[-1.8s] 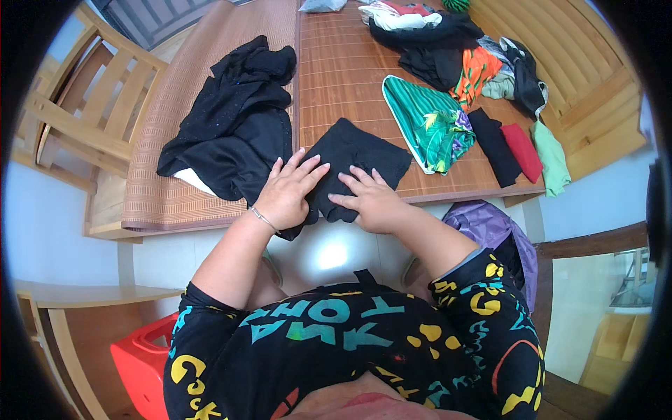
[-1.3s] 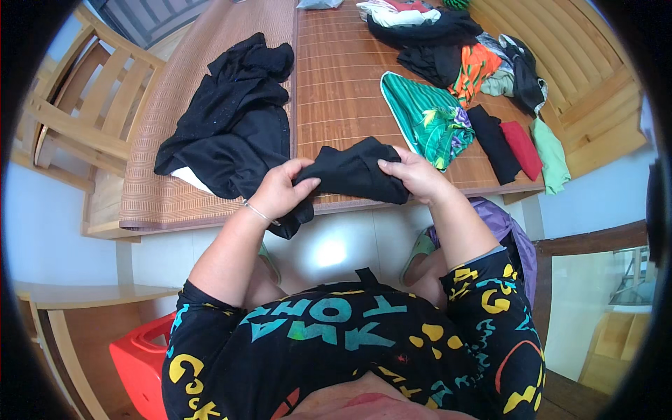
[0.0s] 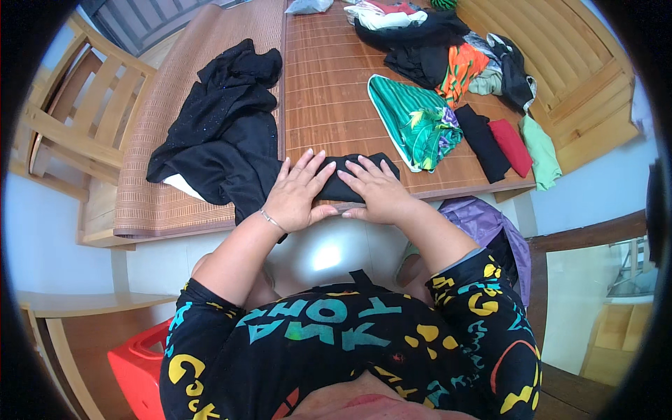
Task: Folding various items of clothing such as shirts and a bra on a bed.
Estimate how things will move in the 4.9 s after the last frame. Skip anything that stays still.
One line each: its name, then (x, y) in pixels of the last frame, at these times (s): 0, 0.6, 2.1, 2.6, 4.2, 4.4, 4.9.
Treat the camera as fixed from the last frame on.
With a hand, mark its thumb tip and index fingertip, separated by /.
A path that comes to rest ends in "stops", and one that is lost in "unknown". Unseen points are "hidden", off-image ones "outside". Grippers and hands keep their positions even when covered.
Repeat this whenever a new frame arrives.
small black garment: (346, 178) (397, 123) (477, 135) stops
folded red garment: (510, 146) (510, 146) (510, 146) (512, 128) hidden hidden hidden
green striped floral top: (415, 122) (415, 122) (415, 122) (415, 122) (415, 122) (415, 122) (408, 105)
left hand: (333, 210)/(331, 165) (295, 184)/(285, 146) (282, 189)/(273, 152) (287, 186)/(274, 154) (289, 181)/(280, 163) (289, 179)/(279, 162) (289, 186)/(282, 165)
right hand: (349, 216)/(344, 173) (425, 120)/(418, 115) (494, 130)/(501, 133) (509, 144)/(518, 143) (500, 161)/(497, 156) (445, 111)/(446, 111) (405, 144)/(408, 141)

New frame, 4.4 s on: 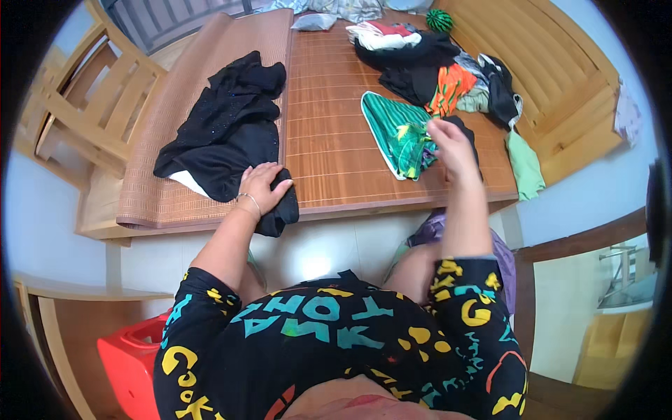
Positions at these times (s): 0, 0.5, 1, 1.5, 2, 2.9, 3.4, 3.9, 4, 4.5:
green striped floral top: (399, 133) (401, 123) (332, 163) (350, 186) (330, 172) (329, 168) (340, 95) (314, 158) (307, 161) (299, 158)
left hand: (290, 182)/(281, 167) (288, 189)/(283, 169) (306, 188)/(298, 150) (321, 218)/(317, 211) (222, 150)/(221, 138) (154, 143)/(177, 147) (138, 107)/(153, 87) (208, 180)/(208, 164) (211, 183)/(212, 166) (195, 182)/(192, 175)
right hand: (432, 128)/(433, 128) (396, 157)/(399, 154) (346, 168)/(348, 162) (388, 143)/(391, 138) (447, 128)/(450, 122) (471, 124)/(461, 113) (501, 146)/(499, 120) (434, 179)/(435, 170) (414, 185)/(416, 178) (391, 205)/(391, 198)

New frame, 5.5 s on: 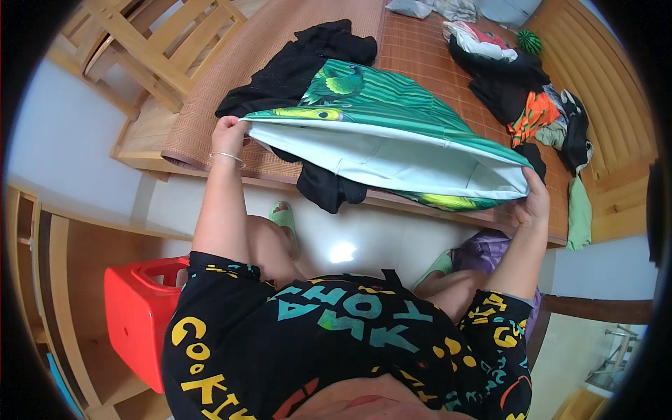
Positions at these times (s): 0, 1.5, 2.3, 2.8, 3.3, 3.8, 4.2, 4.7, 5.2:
green striped floral top: (383, 131) (393, 130) (501, 170) (542, 226) (534, 231) (547, 194) (487, 84) (427, 130) (405, 168)
left hand: (248, 121)/(241, 121) (227, 123)/(229, 108) (109, 13)/outside (427, 188)/(427, 179) (458, 183)/(468, 178) (360, 55)/(368, 54) outside (200, 99)/(209, 89) (240, 185)/(245, 183)
right hand: (527, 167)/(518, 163) (567, 184)/(565, 166) unknown

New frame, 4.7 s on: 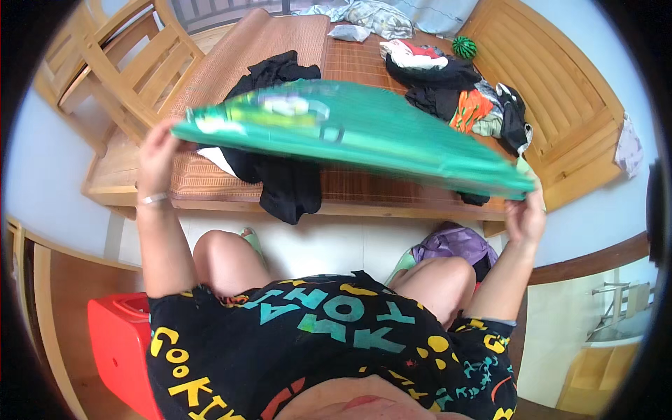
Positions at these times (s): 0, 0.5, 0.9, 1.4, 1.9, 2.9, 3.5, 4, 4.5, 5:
green striped floral top: (357, 131) (347, 169) (345, 155) (352, 131) (352, 132) (349, 156) (330, 162) (322, 170) (339, 156) (354, 141)
left hand: (177, 128)/(183, 120) (211, 204)/(215, 202) (201, 180)/(202, 180) (281, 85)/(266, 71) (331, 175)/(339, 160) (335, 175)/(327, 189) (316, 171)/(331, 162) (287, 155)/(317, 139) (268, 117)/(286, 114) (282, 75)/(283, 71)
right hand: (531, 184)/(526, 169) (488, 222)/(485, 210) (503, 209)/(500, 197) (460, 120)/(455, 119) (406, 167)/(416, 150) (337, 211)/(340, 205) (358, 145)/(364, 145) (356, 139)/(319, 152) (385, 148)/(377, 132) (413, 123)/(416, 127)

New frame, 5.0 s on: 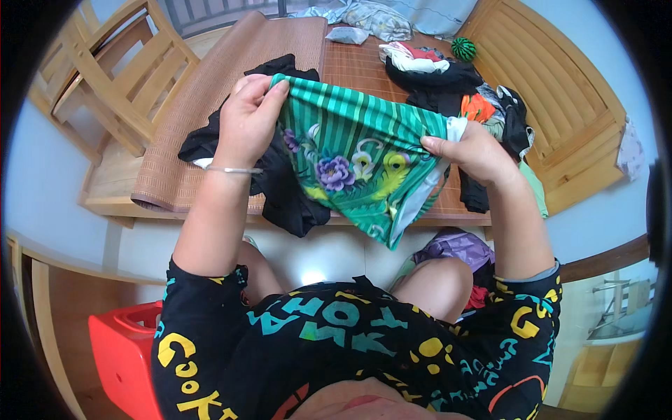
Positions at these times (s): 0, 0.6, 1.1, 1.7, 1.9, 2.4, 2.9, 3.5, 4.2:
green striped floral top: (362, 157) (380, 94) (362, 173) (371, 171) (374, 174) (370, 174) (371, 174) (373, 177) (367, 168)
left hand: (283, 85)/(284, 80) (306, 95)/(312, 96) (312, 194)/(313, 194) (315, 140)/(318, 140) (328, 153)/(319, 132) (353, 202)/(342, 166) (350, 192)/(359, 171) (350, 190)/(351, 173) (371, 194)/(362, 161)
right hand: (424, 138)/(426, 141) (423, 133)/(424, 124) (403, 213)/(406, 207) (417, 164)/(411, 165) (412, 166)/(424, 163) (369, 200)/(388, 168) (368, 206)/(387, 173) (373, 200)/(384, 170) (370, 178)/(372, 163)

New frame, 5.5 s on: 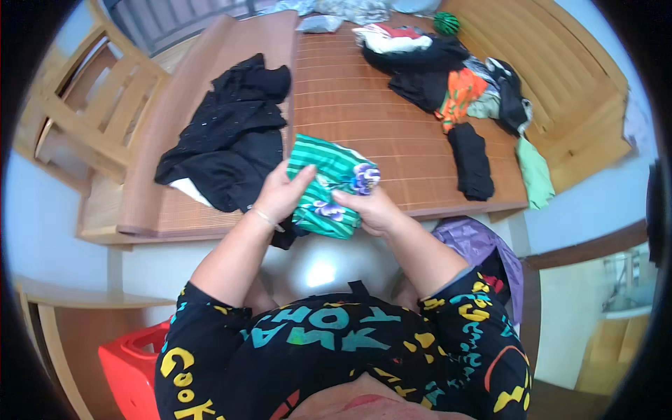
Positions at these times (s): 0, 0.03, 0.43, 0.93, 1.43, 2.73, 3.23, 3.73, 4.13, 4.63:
green striped floral top: (329, 185) (332, 186) (361, 169) (515, 151) (523, 158) (497, 173) stops
large black beaded garment: (229, 139) (229, 139) (229, 139) (229, 139) (229, 139) (229, 139) (229, 139) (229, 139) (229, 139) (238, 151)
left hand: (311, 168)/(316, 164) (309, 167)/(315, 165) (305, 163)/(314, 166) (305, 170)/(309, 176) (312, 179)/(314, 184) (328, 188)/(338, 191) (318, 196)/(326, 198) (324, 199)/(326, 203) (232, 150)/(209, 138) (179, 152)/(169, 158)
right hand: (340, 191)/(332, 172) (339, 192)/(331, 173) (374, 164)/(363, 155) (519, 154)/(515, 149) (531, 159)/(526, 153) (333, 205)/(344, 207) (325, 205)/(338, 207) (328, 208)/(338, 208) (328, 199)/(330, 206) (327, 213)/(329, 212)

